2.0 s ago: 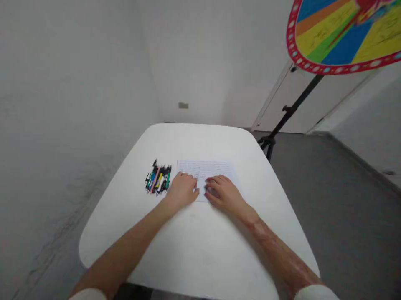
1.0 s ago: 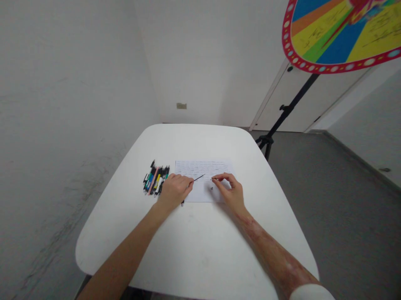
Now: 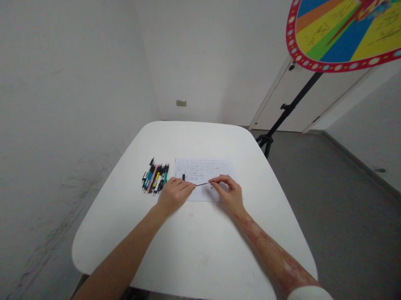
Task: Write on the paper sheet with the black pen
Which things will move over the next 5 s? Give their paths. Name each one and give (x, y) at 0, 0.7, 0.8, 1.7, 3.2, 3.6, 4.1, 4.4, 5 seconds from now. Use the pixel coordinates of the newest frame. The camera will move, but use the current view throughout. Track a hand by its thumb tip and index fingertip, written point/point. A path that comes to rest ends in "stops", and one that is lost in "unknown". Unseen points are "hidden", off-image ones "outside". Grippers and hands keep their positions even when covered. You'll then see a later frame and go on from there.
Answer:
black pen: (184, 182) (184, 181) (184, 181) (190, 183) (197, 187) stops
thin ink refill: (201, 184) (202, 185) (202, 185) (215, 177) hidden hidden hidden hidden hidden
left hand: (192, 188)/(195, 187) (192, 189)/(196, 188) (193, 189)/(197, 188) (188, 185)/(187, 186) (193, 189)/(192, 188) stops
right hand: (212, 182)/(213, 181) (210, 184)/(210, 185) (211, 184)/(210, 185) (226, 175)/(227, 177) (212, 182)/(211, 184) (212, 182)/(211, 184) (211, 183)/(210, 185) (211, 183)/(210, 184) (208, 186)/(207, 185)

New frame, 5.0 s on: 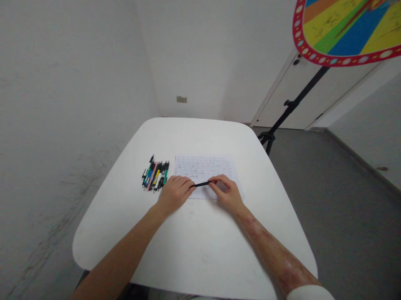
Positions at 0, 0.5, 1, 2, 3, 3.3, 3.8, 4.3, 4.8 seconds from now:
black pen: (197, 185) (195, 181) (197, 182) (201, 186) (202, 188) (203, 187) (203, 187) (208, 183) (203, 184)
right hand: (210, 184)/(208, 182) (211, 186)/(211, 186) (214, 180)/(213, 179) (211, 182)/(214, 190) (213, 182)/(220, 194) (214, 183)/(217, 191) (213, 183)/(219, 193) (221, 176)/(223, 189) (206, 188)/(202, 181)

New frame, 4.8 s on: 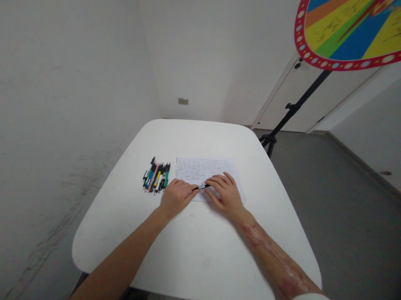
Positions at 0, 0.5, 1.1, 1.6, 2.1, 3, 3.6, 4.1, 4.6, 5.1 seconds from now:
black pen: (204, 187) (211, 186) (255, 182) (254, 183) (253, 184) (252, 181) (252, 182) (228, 179) (193, 177) (192, 179)
left hand: (198, 190)/(197, 188) (196, 190)/(198, 188) (195, 190)/(197, 189) (195, 191)/(197, 189) (195, 191)/(198, 189) (196, 191)/(198, 189) (196, 194)/(196, 193) (195, 202)/(192, 203) (192, 208)/(183, 208) (192, 209)/(182, 209)
right hand: (207, 190)/(203, 183) (212, 189)/(206, 187) (274, 173)/(259, 188) (266, 177)/(258, 188) (266, 175)/(257, 188) (268, 171)/(256, 186) (262, 172)/(255, 185) (226, 170)/(216, 175) (183, 176)/(186, 180) (182, 178)/(185, 182)

